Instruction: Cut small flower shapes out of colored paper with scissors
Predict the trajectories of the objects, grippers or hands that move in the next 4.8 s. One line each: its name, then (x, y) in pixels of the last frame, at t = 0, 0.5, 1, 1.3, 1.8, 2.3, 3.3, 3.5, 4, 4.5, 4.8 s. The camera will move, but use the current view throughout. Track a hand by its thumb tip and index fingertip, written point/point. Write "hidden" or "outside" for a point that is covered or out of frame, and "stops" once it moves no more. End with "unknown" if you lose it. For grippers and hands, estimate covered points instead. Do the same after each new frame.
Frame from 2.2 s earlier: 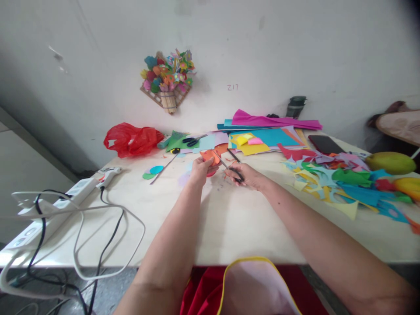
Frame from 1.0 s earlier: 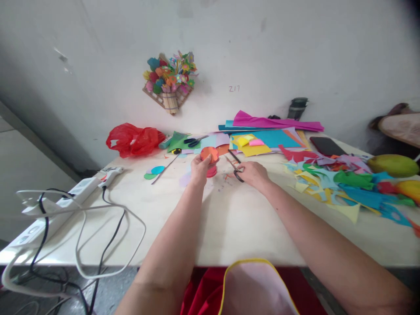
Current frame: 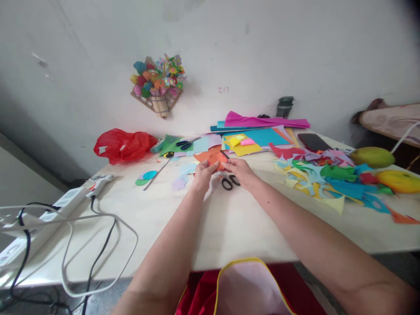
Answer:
orange paper flower cutout: (217, 162) (220, 165) (221, 174) (222, 175) (222, 170) (215, 165) (208, 162) (207, 162) (212, 164) (218, 169) (218, 170)
black-handled scissors: (228, 180) (228, 180) (228, 180) (228, 180) (228, 180) (228, 180) (223, 177) (227, 176) (231, 160) stops
left hand: (222, 161)/(220, 162) (223, 166)/(222, 165) (225, 173)/(222, 174) (227, 174)/(219, 175) (226, 168)/(222, 169) (220, 163)/(218, 164) (213, 160)/(210, 161) (212, 160)/(208, 161) (217, 163)/(214, 165) (220, 168)/(220, 169) (221, 169)/(220, 170)
right hand: (220, 163)/(223, 166) (224, 165)/(228, 168) (225, 172)/(229, 175) (226, 171)/(228, 175) (226, 167)/(228, 169) (226, 168)/(227, 168) (229, 178)/(224, 175) (231, 178)/(228, 174) (225, 165)/(226, 159) stops

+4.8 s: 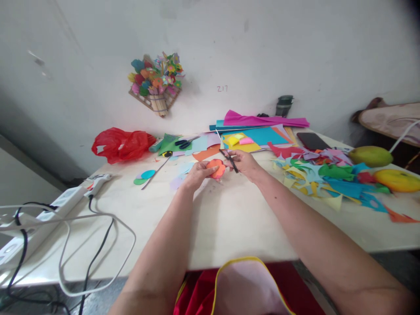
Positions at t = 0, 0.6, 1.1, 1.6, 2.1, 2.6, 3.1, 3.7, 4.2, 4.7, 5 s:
orange paper flower cutout: (216, 169) (208, 163) (207, 164) (209, 166) (211, 164) stops
black-handled scissors: (229, 158) (231, 162) (230, 165) (228, 169) (227, 168) stops
left hand: (219, 169)/(218, 169) (211, 162)/(209, 163) (211, 161)/(209, 163) (212, 163)/(212, 165) (214, 162)/(213, 162) (216, 160)/(214, 160) (215, 160)/(212, 161) stops
right hand: (221, 163)/(226, 156) (227, 163)/(228, 166) (226, 168)/(227, 172) (224, 171)/(226, 174) (222, 169)/(224, 173) (222, 168)/(223, 172) (222, 168)/(225, 173) (222, 168)/(222, 172) stops

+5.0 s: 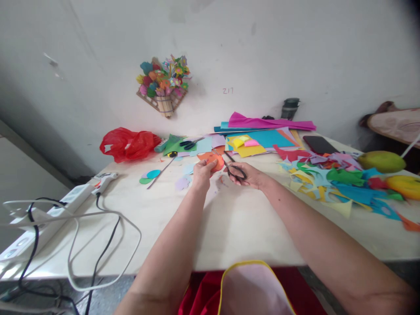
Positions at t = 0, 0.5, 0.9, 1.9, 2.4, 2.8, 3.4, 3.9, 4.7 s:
orange paper flower cutout: (216, 163) (215, 163) (214, 163) (210, 164) (208, 166) (208, 166) (210, 167) stops
left hand: (219, 159)/(215, 161) (218, 160)/(214, 161) (217, 159)/(213, 161) (213, 162)/(211, 162) (211, 164)/(209, 165) (211, 165)/(209, 165) (214, 165)/(212, 166) stops

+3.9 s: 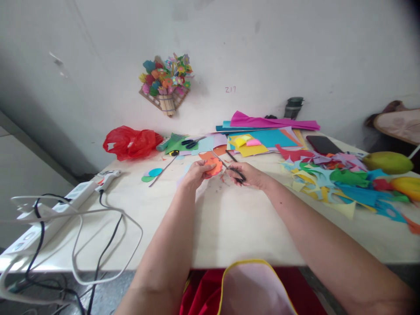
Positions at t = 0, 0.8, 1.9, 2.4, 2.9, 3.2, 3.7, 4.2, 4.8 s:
orange paper flower cutout: (213, 166) (214, 167) (213, 171) (219, 173) (223, 178) (224, 178) (221, 168) (221, 167) (214, 163)
left hand: (216, 166)/(215, 166) (217, 166)/(216, 166) (217, 170)/(213, 171) (222, 174)/(217, 175) (226, 178)/(220, 178) (227, 179)/(221, 179) (224, 171)/(221, 171) (225, 170)/(222, 170) (219, 162)/(216, 163)
right hand: (225, 173)/(230, 176) (225, 174)/(229, 176) (231, 175)/(233, 174) (240, 174)/(241, 173) (227, 169)/(229, 172) (226, 174)/(229, 174) (227, 168)/(229, 170) (227, 168)/(230, 169) (240, 173)/(240, 169)

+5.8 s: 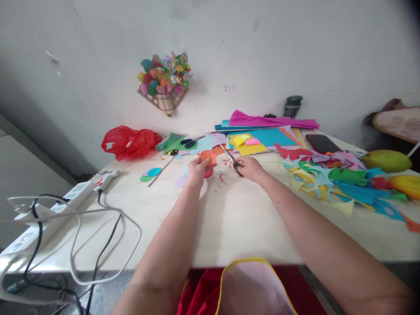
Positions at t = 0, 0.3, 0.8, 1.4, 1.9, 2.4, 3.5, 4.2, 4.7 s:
black-handled scissors: (234, 163) (233, 165) (227, 169) (227, 168) (228, 168) (227, 168) (229, 169) (233, 170) (235, 171)
right hand: (234, 167)/(232, 164) (225, 164)/(227, 167) (220, 168)/(222, 173) (220, 167)/(223, 172) (220, 167)/(222, 172) (221, 167)/(222, 172) (222, 171)/(227, 175) (227, 173)/(230, 176) (227, 174)/(231, 177)

